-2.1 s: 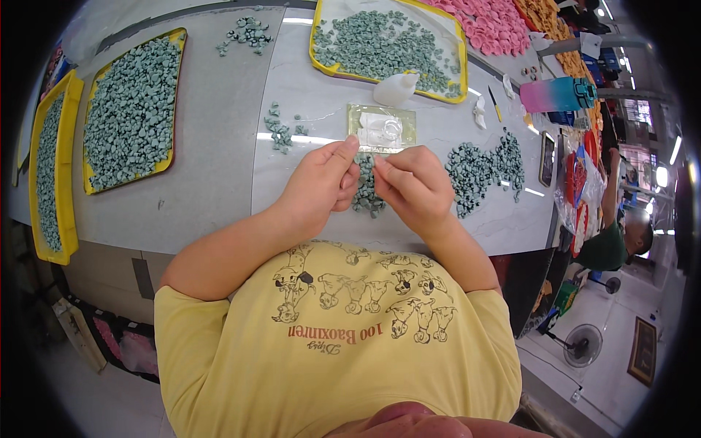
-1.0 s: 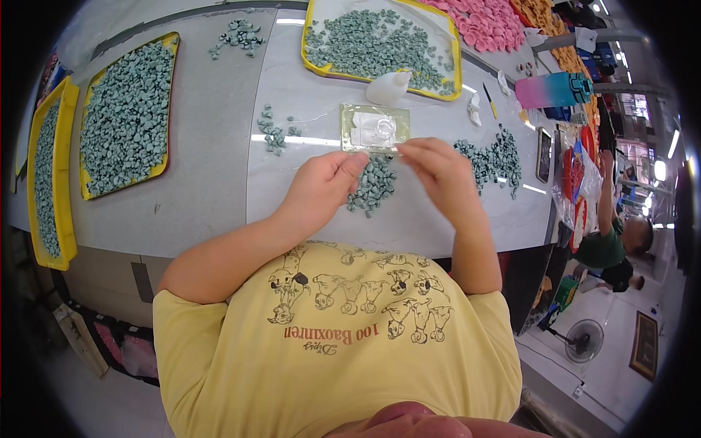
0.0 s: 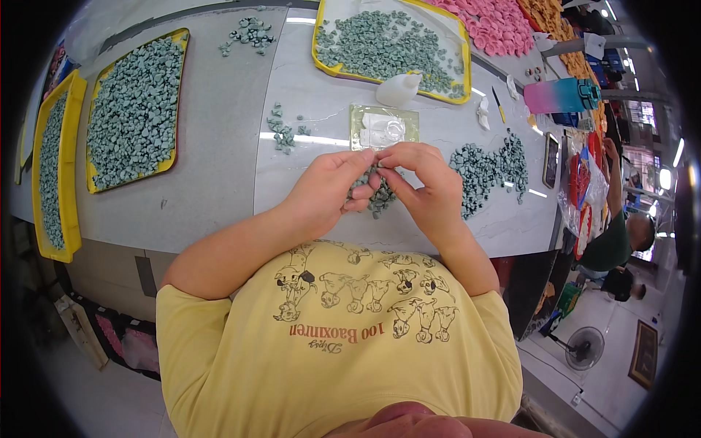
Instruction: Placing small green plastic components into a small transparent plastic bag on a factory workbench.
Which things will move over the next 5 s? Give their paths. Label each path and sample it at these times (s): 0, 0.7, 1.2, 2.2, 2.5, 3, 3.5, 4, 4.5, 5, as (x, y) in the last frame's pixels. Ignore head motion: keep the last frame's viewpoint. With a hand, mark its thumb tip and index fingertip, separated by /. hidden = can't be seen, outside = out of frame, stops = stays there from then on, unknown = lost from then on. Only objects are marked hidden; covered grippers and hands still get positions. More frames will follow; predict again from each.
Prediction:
small green plastic component: (376, 163) (397, 131) (385, 134) (370, 163) (366, 166) hidden hidden hidden hidden hidden
small green plastic component: hidden hidden hidden hidden hidden hidden hidden (380, 164) (377, 167) (394, 137)
left hand: (372, 157)/(384, 168) (367, 157)/(376, 158) (360, 153)/(363, 154) (358, 152)/(355, 174) (361, 153)/(361, 175) (371, 158)/(361, 181) (372, 161)/(370, 181) (375, 167)/(384, 180) (371, 165)/(375, 176) (358, 168)/(369, 168)
right hand: (389, 173)/(390, 159) (408, 149)/(405, 135) (394, 150)/(392, 139) (376, 176)/(382, 170) (371, 179)/(376, 173) (430, 147)/(427, 136) (453, 168)/(450, 157) (392, 175)/(388, 159) (388, 179)/(386, 164) (404, 152)/(403, 142)

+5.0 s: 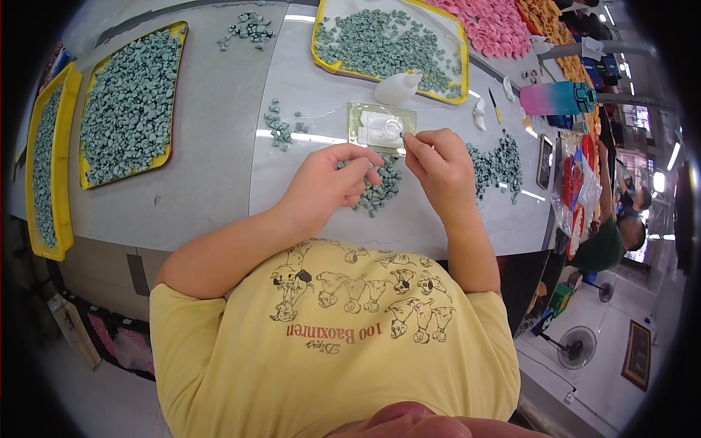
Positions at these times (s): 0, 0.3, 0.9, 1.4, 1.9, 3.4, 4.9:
small green plastic component: (402, 135) (394, 133) (392, 151) (377, 164) (365, 171) hidden hidden
small green plastic component: hidden hidden hidden hidden hidden (419, 150) (401, 140)
left hand: (367, 165)/(377, 165) (362, 153)/(367, 158) (365, 153)/(368, 162) (357, 148)/(347, 177) (358, 150)/(347, 181) (381, 165)/(373, 192) (362, 155)/(376, 152)
right hand: (412, 150)/(412, 140) (406, 147)/(402, 138) (399, 158)/(398, 158) (380, 172)/(386, 168) (369, 182)/(374, 178) (426, 157)/(428, 147) (405, 147)/(408, 143)

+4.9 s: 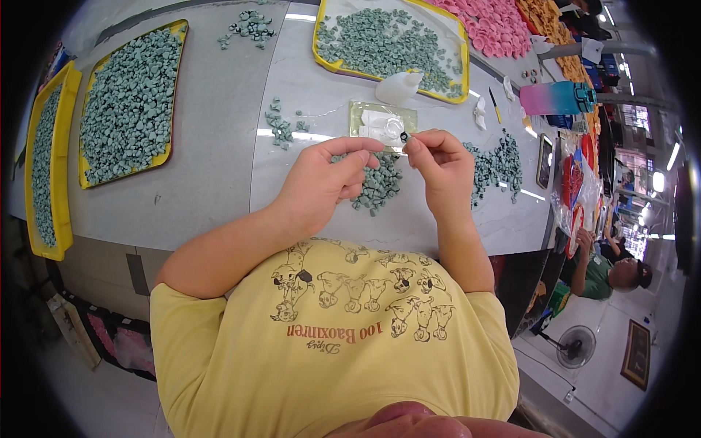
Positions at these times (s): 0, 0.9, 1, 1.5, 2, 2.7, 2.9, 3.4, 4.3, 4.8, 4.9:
small green plastic component: (404, 137) (403, 152) (397, 155) (376, 168) (368, 171) (370, 177) (369, 176) (359, 174) hidden hidden hidden
left hand: (366, 151)/(379, 149) (364, 144)/(373, 160) (362, 141)/(369, 166) (367, 143)/(350, 181) (364, 147)/(346, 182) (365, 153)/(355, 192) (364, 154)/(354, 191) (355, 151)/(352, 188) (431, 147)/(416, 188) (446, 157)/(444, 182) (452, 167)/(454, 179)
right hand: (408, 145)/(411, 140) (409, 159)/(413, 155) (403, 163)/(409, 159) (381, 180)/(387, 174) (373, 181)/(378, 174) (372, 186)/(377, 180) (371, 185)/(375, 179) (358, 185)/(364, 181) (421, 238)/(417, 202) (508, 196)/(517, 175) (527, 175)/(533, 156)

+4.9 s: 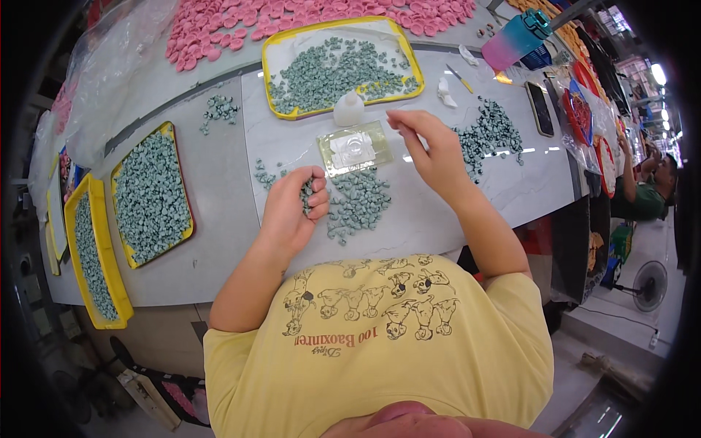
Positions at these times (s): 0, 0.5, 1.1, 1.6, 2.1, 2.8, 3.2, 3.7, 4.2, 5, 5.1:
white plastic glue bottle: (349, 109) (360, 105) (394, 121) (390, 123) (389, 124) (377, 114) (339, 108) stops
handful of green plastic components: (307, 195) (310, 203) (311, 201) (304, 199) (302, 199) (285, 191) (271, 187) (290, 195) hidden hidden hidden
left hand: (309, 167)/(317, 175) (314, 176)/(324, 170) (315, 177)/(325, 172) (308, 175)/(318, 171) (306, 175)/(315, 171) (280, 169)/(288, 160) (262, 163)/(272, 158) (290, 164)/(300, 158) (300, 181)/(313, 177) (303, 199)/(315, 202) (302, 196)/(313, 201)
right hand: (401, 134)/(391, 114) (361, 120)/(367, 94) (410, 136)/(393, 121) (399, 133)/(378, 122) (395, 134)/(376, 122) (366, 127)/(365, 103) (326, 122)/(329, 96) (403, 125)/(401, 119) (408, 146)/(405, 138) (322, 188)/(313, 181) (318, 191)/(309, 183)

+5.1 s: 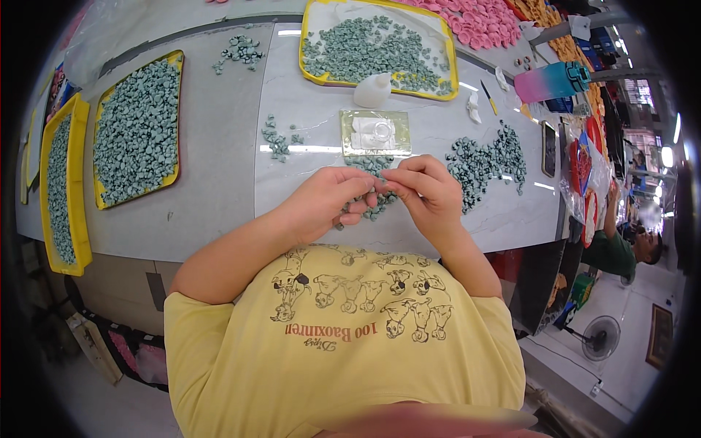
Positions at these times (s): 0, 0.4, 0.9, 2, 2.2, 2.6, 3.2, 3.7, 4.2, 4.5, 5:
small green plastic component: (381, 178) (370, 175) (378, 139) (371, 136) (370, 136) (367, 138) (367, 138) (379, 134) (368, 137) stops
left hand: (371, 182)/(380, 192) (363, 173)/(370, 184) (353, 176)/(363, 170) (339, 166)/(347, 163) (337, 163)/(341, 160) (331, 156)/(338, 164) (331, 155)/(339, 159) (334, 158)/(341, 158) (327, 154)/(334, 164) (327, 154)/(329, 165) unknown
right hand: (392, 183)/(388, 171) (382, 189)/(378, 176) (390, 157)/(385, 142) unknown

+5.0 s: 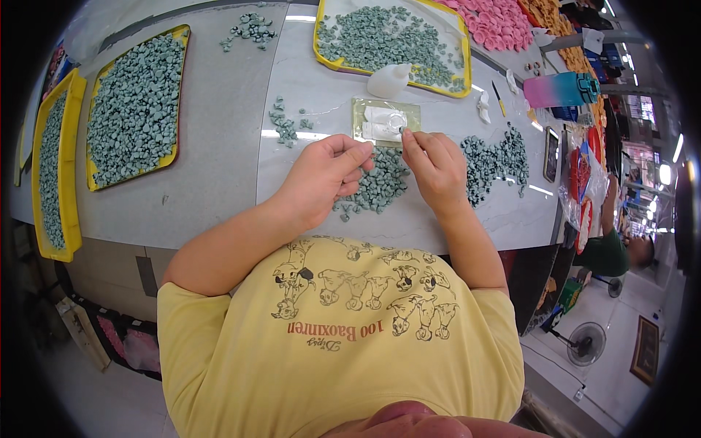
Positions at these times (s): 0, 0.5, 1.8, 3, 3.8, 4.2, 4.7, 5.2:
small green plastic component: (401, 130) (415, 134) (382, 155) hidden hidden hidden hidden hidden
small green plastic component: hidden hidden hidden hidden (388, 163) (405, 139) (399, 130) (403, 146)
right hand: (411, 148)/(409, 133) (420, 142)/(421, 142) (387, 167)/(390, 156) (458, 157)/(457, 145) (401, 175)/(397, 163) (412, 154)/(412, 142) (408, 147)/(406, 134) (407, 159)/(411, 151)

